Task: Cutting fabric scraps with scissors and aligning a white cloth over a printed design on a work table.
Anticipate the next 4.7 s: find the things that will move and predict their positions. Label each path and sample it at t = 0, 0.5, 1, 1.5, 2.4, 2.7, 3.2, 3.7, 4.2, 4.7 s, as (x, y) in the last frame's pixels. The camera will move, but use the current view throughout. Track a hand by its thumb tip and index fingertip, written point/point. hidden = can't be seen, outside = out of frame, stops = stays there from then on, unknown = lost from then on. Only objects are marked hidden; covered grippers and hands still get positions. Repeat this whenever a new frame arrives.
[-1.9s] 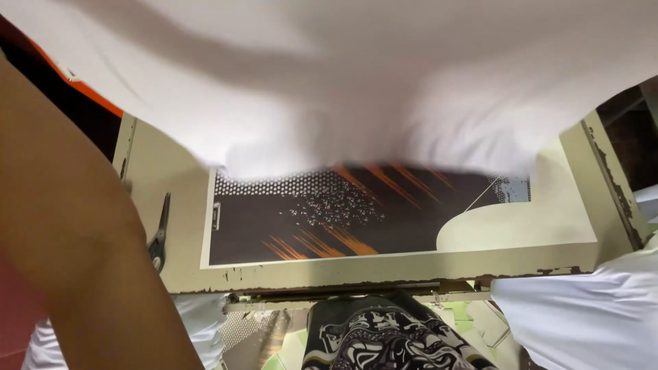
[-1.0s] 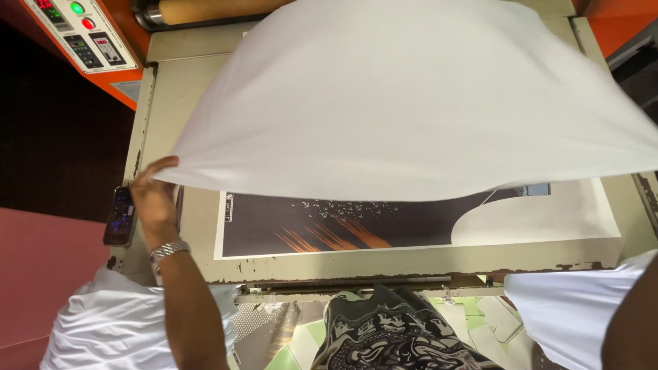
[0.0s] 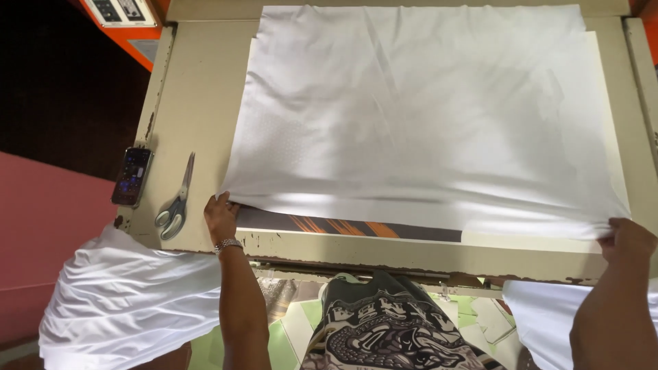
white cloth: (422, 113) (416, 121) (418, 129) (402, 133) (417, 143) (399, 152) (403, 154) (416, 143) (413, 137) (397, 108)
black and orange printed design sheet: (401, 230) (401, 230) (401, 230) (401, 230) (401, 230) (401, 230) (401, 230) (401, 230) (417, 129) (402, 98)
left hand: (230, 193)/(230, 192) (223, 222)/(226, 221) (226, 243)/(219, 230) (215, 235)/(211, 237) (231, 208)/(218, 202) (343, 212)/(329, 195) (302, 192)/(285, 179) (304, 204)/(294, 185) (314, 228)/(294, 213) (299, 175)/(277, 166)
right hand: (602, 221)/(608, 218) (612, 229)/(619, 235) (623, 240)/(624, 238) (623, 232)/(624, 213) (604, 204)/(630, 202) (410, 221)/(414, 203) (500, 196)/(511, 183) (507, 208)/(511, 197) (537, 229)/(541, 224) (496, 191)/(504, 197)

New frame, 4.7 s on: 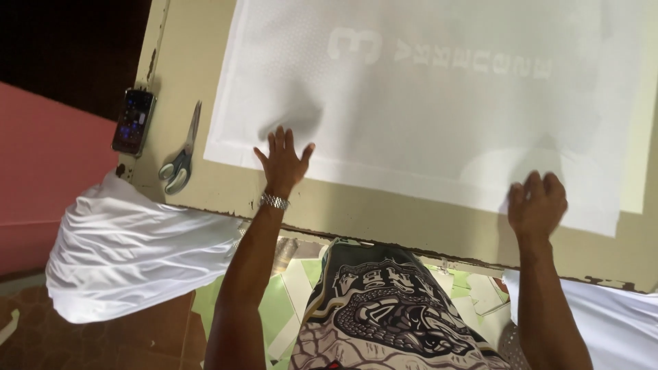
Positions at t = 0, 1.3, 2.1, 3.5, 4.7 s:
white cloth: (432, 77) (420, 26) (418, 22) (419, 20) (414, 11)
black and orange printed design sheet: (440, 67) (435, 14) (433, 11) (434, 8) outside
left hand: (311, 143)/(287, 128) (304, 102)/(278, 85) (303, 101)/(277, 84) (303, 98)/(277, 81) (247, 88)/(214, 76)
right hand: (523, 185)/(531, 192) (499, 136)/(505, 140) (497, 134)/(504, 139) (498, 131)/(506, 132) (556, 151)/(592, 151)

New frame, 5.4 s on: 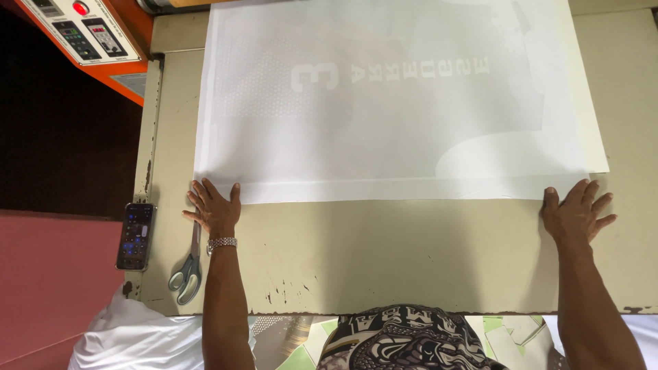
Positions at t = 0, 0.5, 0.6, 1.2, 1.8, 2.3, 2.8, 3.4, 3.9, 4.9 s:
right hand: (553, 190)/(588, 183) (558, 191)/(590, 184) (559, 190)/(590, 183) (560, 189)/(592, 182) (559, 188)/(592, 180) (559, 183)/(591, 177) (558, 182)/(590, 175) (557, 179)/(589, 172) (554, 175)/(586, 169) (547, 187)/(574, 176)

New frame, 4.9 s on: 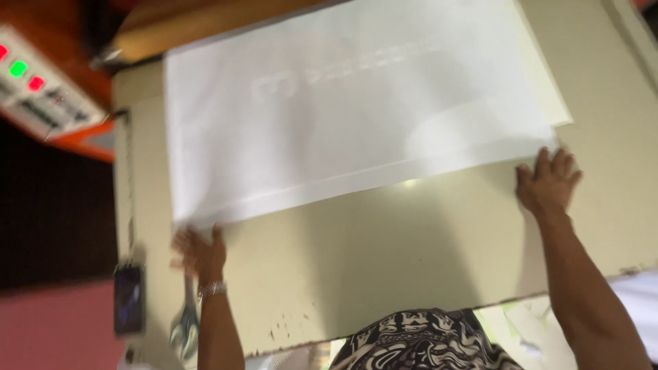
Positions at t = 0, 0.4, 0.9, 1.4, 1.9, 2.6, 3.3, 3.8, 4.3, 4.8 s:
white cloth: (352, 103) (374, 68) stops
black and orange printed design sheet: (360, 84) (358, 54) (358, 54) (358, 54) (358, 54) (358, 54) (358, 54) (358, 54) (358, 54) hidden
large scissors: (186, 319) (186, 319) (186, 319) (186, 319) (186, 319) (186, 319) (186, 319) (381, 351) outside outside
left hand: (216, 226)/(183, 226) (378, 265)/(358, 240) (421, 273)/(398, 247) (413, 258)/(381, 247) (613, 244)/(573, 218) (649, 240)/(606, 213) (332, 263)/(326, 261) unknown
right hand: (521, 166)/(546, 149) (529, 209)/(550, 197) (524, 211)/(548, 196) outside outside outside (602, 363)/(597, 353) outside/(506, 367) outside outside

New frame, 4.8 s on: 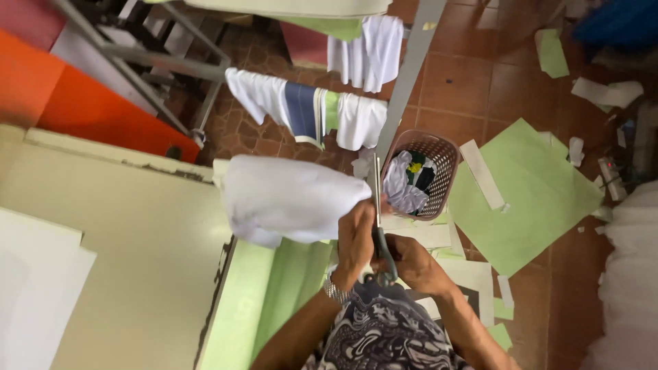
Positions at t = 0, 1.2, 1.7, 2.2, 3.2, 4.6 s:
large scissors: (379, 228) (493, 142) (478, 142) (474, 154) (480, 172) outside
stack of printed pattern sheets: (298, 10) outside outside outside outside outside
left hand: (370, 199)/(386, 200) (323, 20)/(321, 31) (311, 29)/(302, 35) (336, 21)/(333, 23) (311, 26)/(305, 41) (290, 67)/(290, 77)
right hand: (382, 259)/(377, 258) (487, 164)/(491, 170) (476, 164)/(480, 171) (473, 174)/(477, 180) (476, 184)/(480, 193) (362, 31)/(380, 24)

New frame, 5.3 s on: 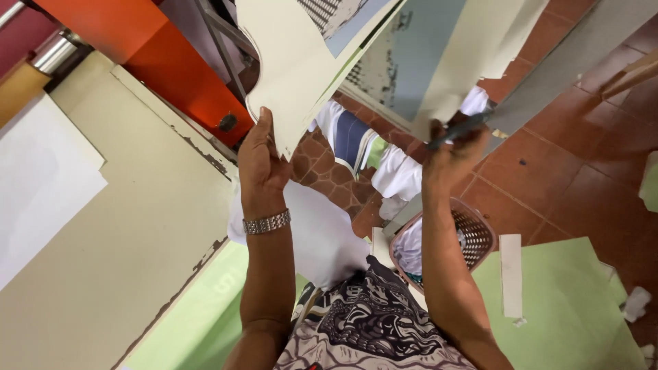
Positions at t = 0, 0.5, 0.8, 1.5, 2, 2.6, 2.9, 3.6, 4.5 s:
large scissors: (478, 121) (413, 104) (435, 95) (434, 101) (439, 102) (428, 113) (419, 120) (412, 117) (415, 128)
stack of printed pattern sheets: (314, 41) (339, 41) (346, 51) (341, 45) (327, 39) (365, 50) (365, 49) (360, 29) (361, 38)
left hand: (263, 117)/(275, 123) (297, 110)/(309, 123) (318, 121)/(322, 132) (296, 110)/(299, 122) (268, 103)/(281, 113) (322, 116)/(321, 126) (325, 118)/(321, 137) (290, 84)/(293, 100) (256, 78)/(265, 85)
right hand: (430, 120)/(455, 121) (339, 129)/(363, 115) (365, 114)/(388, 111) (363, 117)/(382, 114) (402, 96)/(427, 100) (364, 126)/(384, 129) (358, 125)/(385, 132) (355, 127)/(378, 135) (373, 130)/(386, 131)

